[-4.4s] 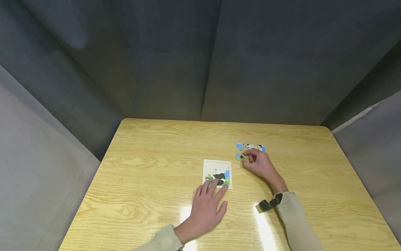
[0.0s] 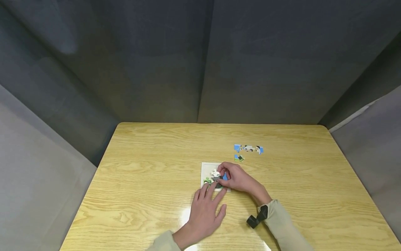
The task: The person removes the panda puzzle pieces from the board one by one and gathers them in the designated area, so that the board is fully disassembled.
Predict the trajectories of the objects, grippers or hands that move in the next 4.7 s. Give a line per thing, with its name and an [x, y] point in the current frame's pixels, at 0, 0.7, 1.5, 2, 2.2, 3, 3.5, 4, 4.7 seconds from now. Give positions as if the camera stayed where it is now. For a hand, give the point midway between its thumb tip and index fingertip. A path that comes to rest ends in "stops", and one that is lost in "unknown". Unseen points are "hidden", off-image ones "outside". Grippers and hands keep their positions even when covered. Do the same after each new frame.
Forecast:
black and white center puzzle piece: [216, 175] [215, 176] [215, 176] [217, 177] [217, 176] [221, 172] [241, 163] [250, 159] [250, 159]
right hand: [223, 176] [224, 175] [223, 175] [224, 175] [224, 176] [229, 171] [248, 164] [257, 160] [256, 159]

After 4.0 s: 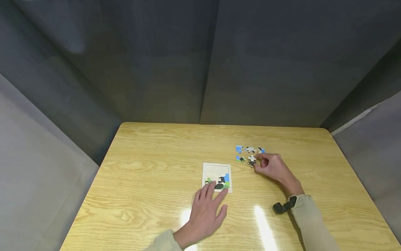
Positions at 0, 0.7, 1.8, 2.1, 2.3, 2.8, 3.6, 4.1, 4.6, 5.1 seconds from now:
right hand: [259, 161] [258, 161] [252, 167] [243, 172] [236, 176] [234, 177] [233, 178] [232, 178] [232, 177] [232, 174]

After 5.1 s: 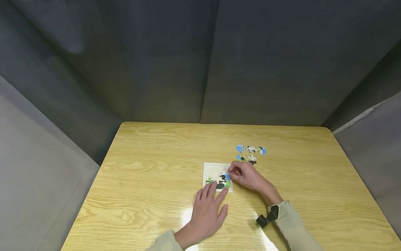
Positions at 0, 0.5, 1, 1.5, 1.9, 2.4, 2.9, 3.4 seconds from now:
blue, black and white puzzle piece: [225, 176] [226, 176] [228, 175] [245, 170] [258, 164] [263, 161] stops
right hand: [233, 173] [233, 175] [237, 175] [253, 170] [265, 164] [269, 162] stops

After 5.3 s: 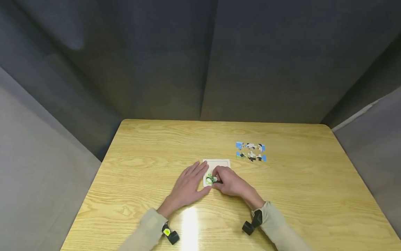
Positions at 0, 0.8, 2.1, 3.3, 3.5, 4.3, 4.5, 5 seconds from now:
green and white corner puzzle piece: [210, 179] [211, 179] [210, 180] [210, 180] [210, 180] [210, 180] [211, 179] [222, 175]
right hand: [218, 179] [218, 179] [218, 180] [219, 180] [219, 181] [219, 180] [220, 179] [229, 175]

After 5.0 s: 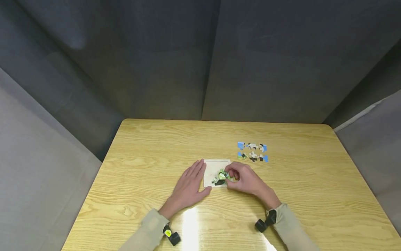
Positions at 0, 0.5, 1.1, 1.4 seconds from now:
green and white corner puzzle piece: [223, 175] [238, 170] [241, 168] [241, 168]
right hand: [231, 176] [245, 171] [248, 168] [248, 168]

